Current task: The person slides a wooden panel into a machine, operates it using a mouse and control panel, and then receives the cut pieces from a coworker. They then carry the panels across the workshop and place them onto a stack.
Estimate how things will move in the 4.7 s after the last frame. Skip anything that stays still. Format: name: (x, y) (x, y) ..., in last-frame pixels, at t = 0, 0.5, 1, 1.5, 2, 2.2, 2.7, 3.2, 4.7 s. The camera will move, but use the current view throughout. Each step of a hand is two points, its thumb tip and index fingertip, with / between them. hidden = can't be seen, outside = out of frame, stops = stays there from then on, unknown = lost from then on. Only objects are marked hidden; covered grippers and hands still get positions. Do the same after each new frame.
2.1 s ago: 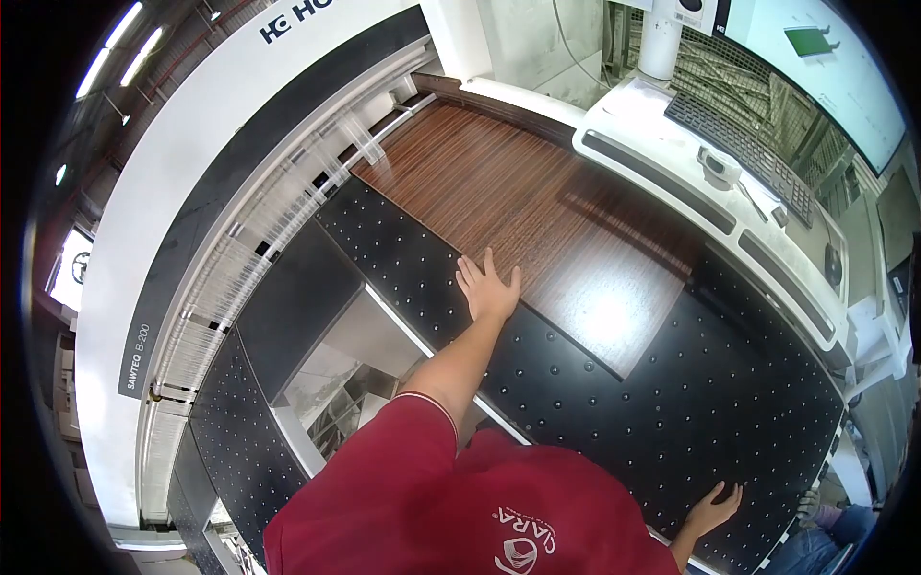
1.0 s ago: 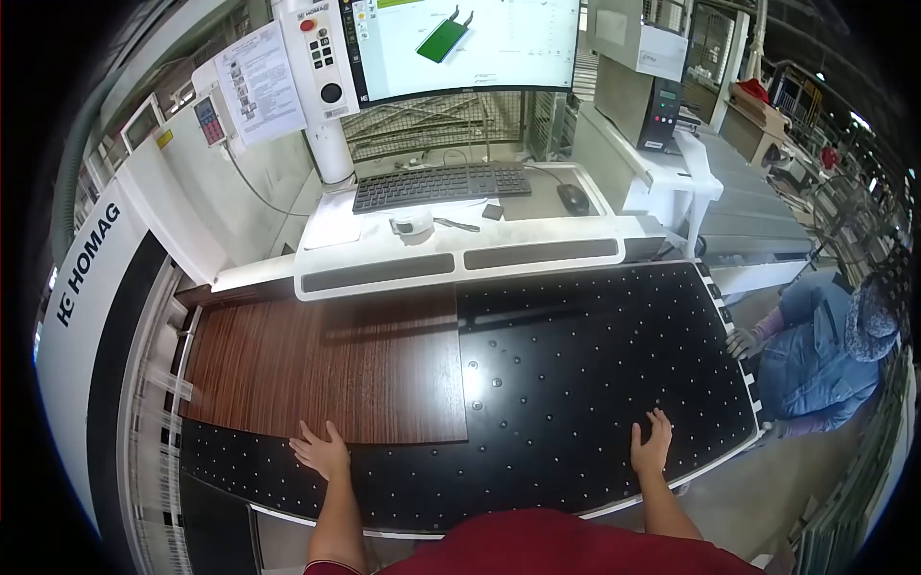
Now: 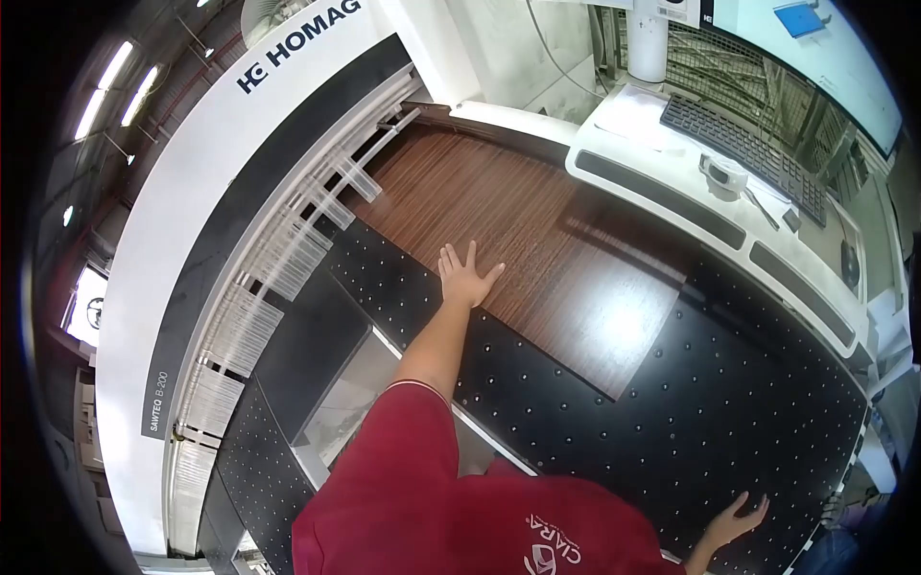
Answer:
brown wood-grain panel: (504, 244) (532, 303) (500, 364) (500, 388) (429, 367) (445, 352) (445, 352) (445, 352) (408, 364)
left hand: (506, 269)/(470, 241) (537, 339)/(505, 307) (401, 330)/(380, 306) (264, 364)/(248, 370) (310, 332)/(294, 315) (336, 267)/(331, 254) (366, 162)/(350, 159) (355, 153)/(346, 153) (348, 303)/(335, 285)
right hand: (749, 495)/(767, 496) (711, 413)/(746, 412) (745, 408)/(770, 399) (711, 358)/(736, 348) (502, 253)/(509, 233) (398, 232)/(406, 212) (389, 223)/(399, 208) (389, 226)/(398, 210) (362, 238)/(375, 225)

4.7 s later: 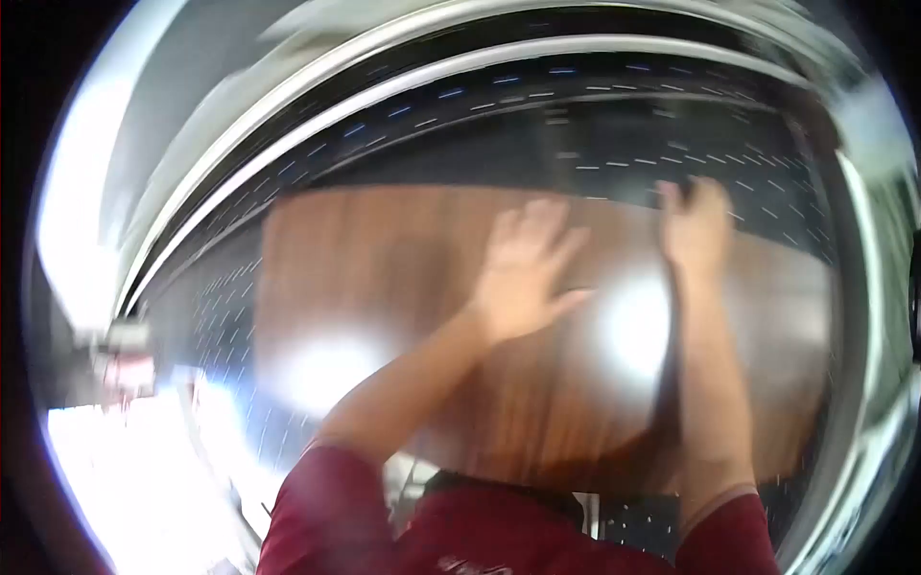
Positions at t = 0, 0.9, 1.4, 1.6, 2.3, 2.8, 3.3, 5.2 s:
brown wood-grain panel: (532, 333) (596, 292) (638, 282) (647, 273) (496, 271) (537, 247) (542, 125) hidden
left hand: (576, 296)/(571, 233) (657, 128)/(666, 106) (723, 45)/(717, 21) (714, 37)/(710, 19) (279, 416)/(267, 420) (558, 434)/(583, 390) (647, 288)/(667, 245) unknown
right hand: (667, 186)/(692, 182) (694, 156)/(716, 141) (723, 157)/(732, 137) (738, 154)/(743, 141) (727, 163)/(744, 145) (770, 420)/(785, 410) (733, 500)/(752, 498) unknown

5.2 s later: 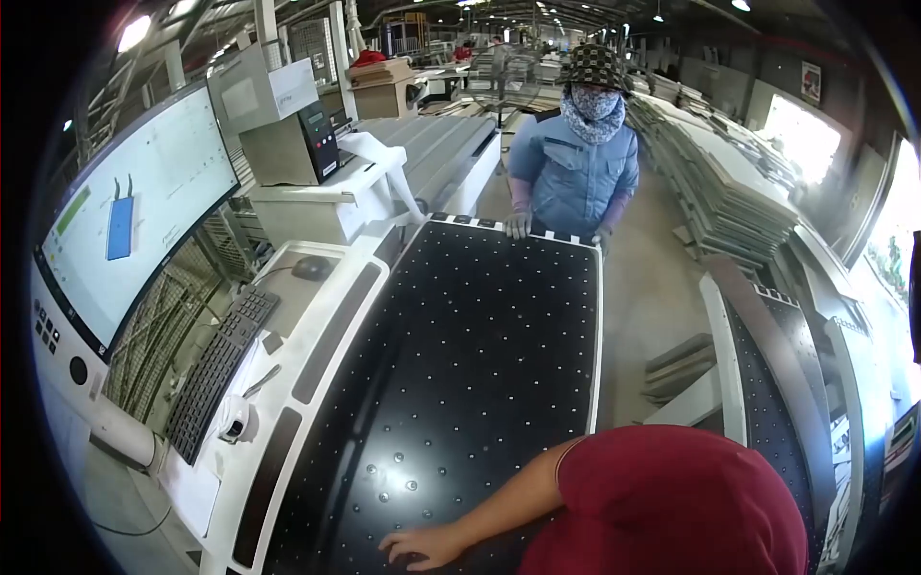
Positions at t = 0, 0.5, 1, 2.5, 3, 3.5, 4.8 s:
black computer mouse: (311, 267) (311, 267) hidden hidden hidden hidden (331, 254)

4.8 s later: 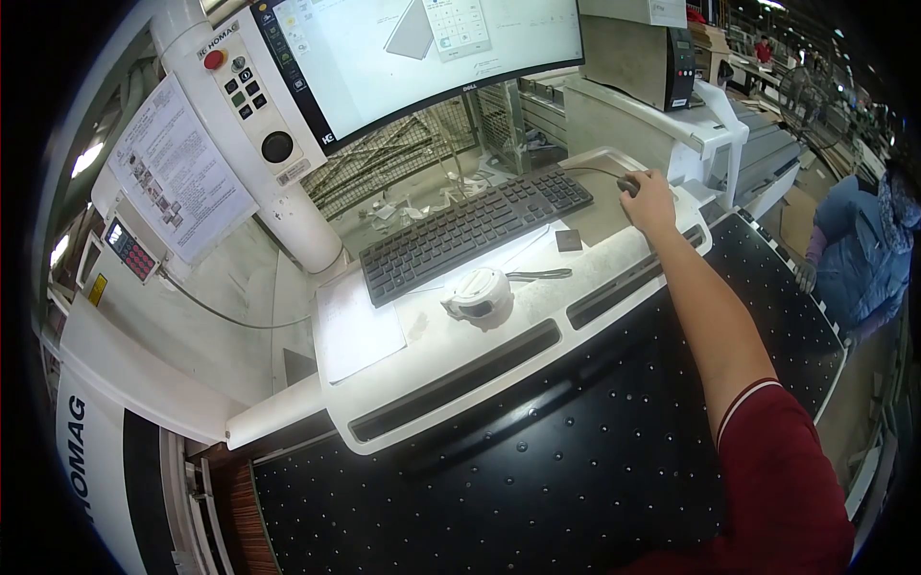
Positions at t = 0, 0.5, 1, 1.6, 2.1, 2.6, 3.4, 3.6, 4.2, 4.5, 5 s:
brown wood-grain panel: (249, 535) hidden hidden (249, 534) (262, 573) outside outside (263, 574) outside outside hidden

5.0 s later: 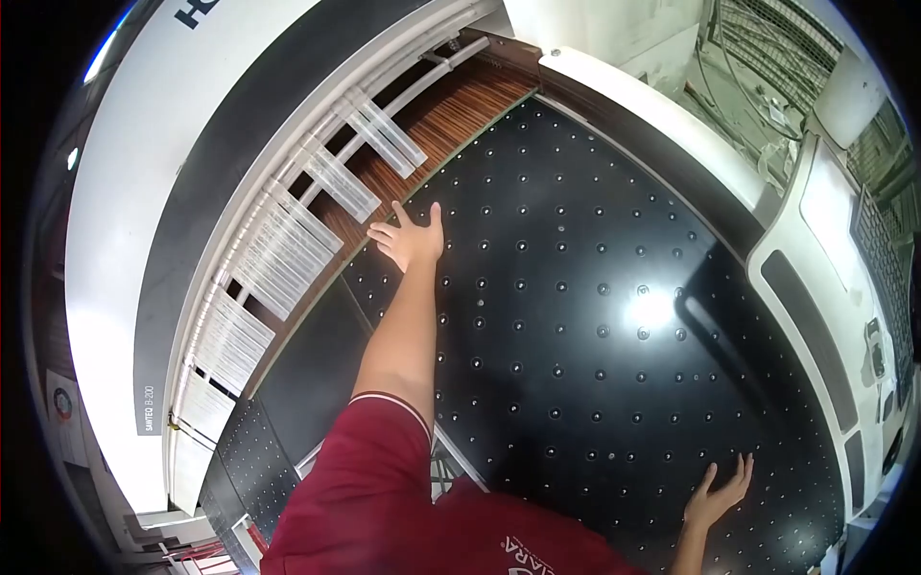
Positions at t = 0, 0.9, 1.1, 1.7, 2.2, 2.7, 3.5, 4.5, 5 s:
right hand: (718, 469)/(742, 458) (719, 466)/(744, 455) (719, 466)/(743, 455) (722, 467)/(744, 455) (719, 468)/(742, 457) (681, 546)/(700, 538) outside unknown

